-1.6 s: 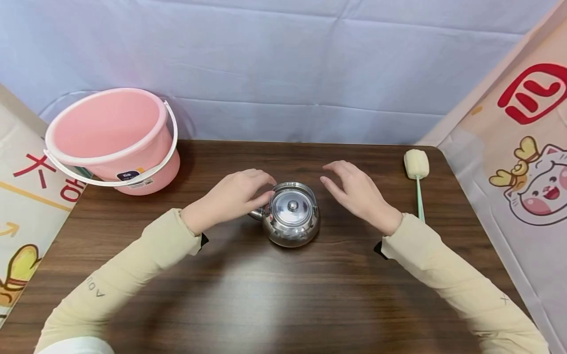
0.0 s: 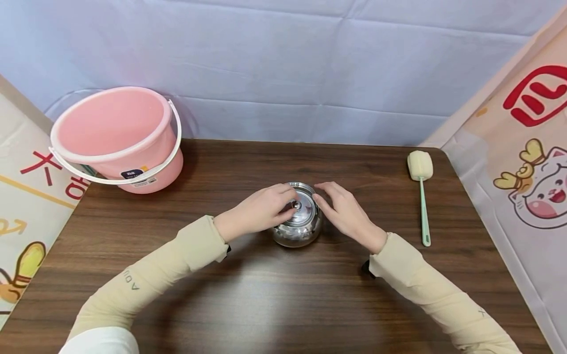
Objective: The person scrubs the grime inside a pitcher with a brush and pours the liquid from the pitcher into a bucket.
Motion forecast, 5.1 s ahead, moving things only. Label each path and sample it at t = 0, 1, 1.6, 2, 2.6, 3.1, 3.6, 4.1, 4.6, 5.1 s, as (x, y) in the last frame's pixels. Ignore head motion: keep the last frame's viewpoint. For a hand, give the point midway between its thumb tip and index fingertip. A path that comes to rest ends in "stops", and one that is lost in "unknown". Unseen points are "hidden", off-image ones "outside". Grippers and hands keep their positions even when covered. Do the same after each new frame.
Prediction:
round steel teapot lid: (297, 207) (298, 207) (298, 207) (298, 207) (299, 205) (299, 200) (295, 189) (284, 178) (270, 167) (260, 163)
left hand: (303, 206) (307, 206) (307, 207) (308, 206) (309, 203) (308, 197) (302, 187) (292, 175) (278, 165) (267, 160)

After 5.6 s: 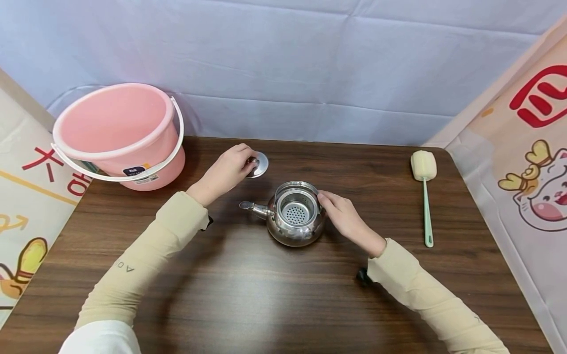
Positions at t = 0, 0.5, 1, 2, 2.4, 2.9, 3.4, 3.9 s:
round steel teapot lid: (256, 164) (251, 169) (250, 175) (248, 181) stops
left hand: (263, 159) (258, 164) (257, 170) (256, 176) (255, 174) (255, 170) (264, 171) (279, 177)

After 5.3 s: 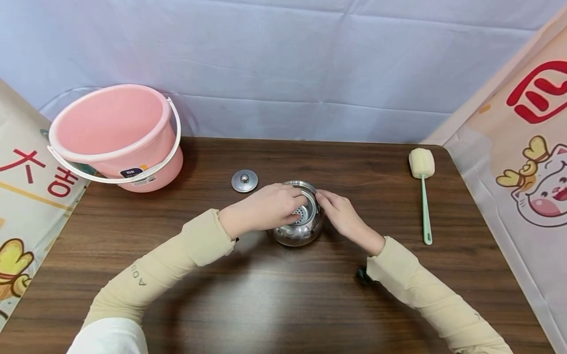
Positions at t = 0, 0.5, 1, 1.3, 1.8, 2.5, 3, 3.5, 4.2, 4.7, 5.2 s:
left hand: (306, 212) (306, 220) (304, 226) (301, 227) (301, 228) (301, 225) (298, 222) (298, 222) (296, 222) (296, 219) (296, 213)

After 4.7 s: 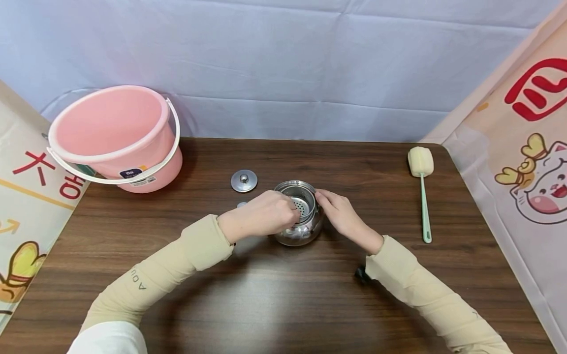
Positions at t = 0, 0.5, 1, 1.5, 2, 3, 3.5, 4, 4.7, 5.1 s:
perforated steel tea strainer: (297, 204) (298, 198) (295, 186) (289, 176) (277, 160) (243, 150) (227, 152) (222, 157) (216, 164) (214, 168)
left hand: (295, 218) (296, 212) (296, 200) (289, 190) (278, 176) (248, 165) (235, 165) (228, 169) (223, 174) (224, 177)

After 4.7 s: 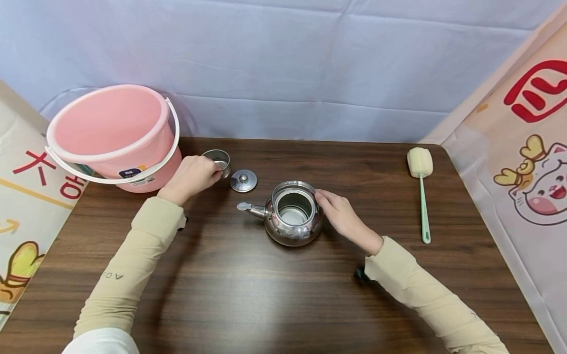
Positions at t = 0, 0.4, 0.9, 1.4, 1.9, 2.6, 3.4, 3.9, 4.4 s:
left hand: (223, 174) (223, 177) (222, 181) (221, 185) (223, 186) (232, 184) (259, 193) (266, 205) (267, 208)

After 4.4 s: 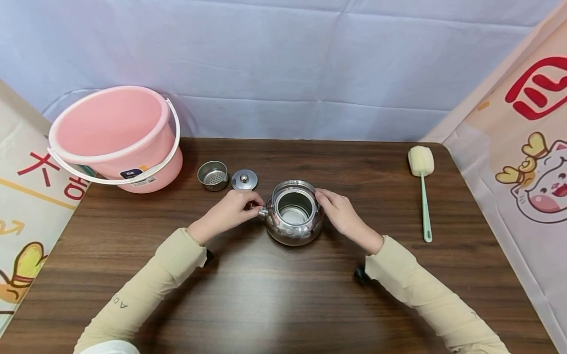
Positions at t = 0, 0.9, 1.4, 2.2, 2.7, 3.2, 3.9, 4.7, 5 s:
right hand: (322, 190) (348, 177) (368, 180) (403, 187) (417, 189) (427, 200) (427, 203) (435, 205) (449, 193)

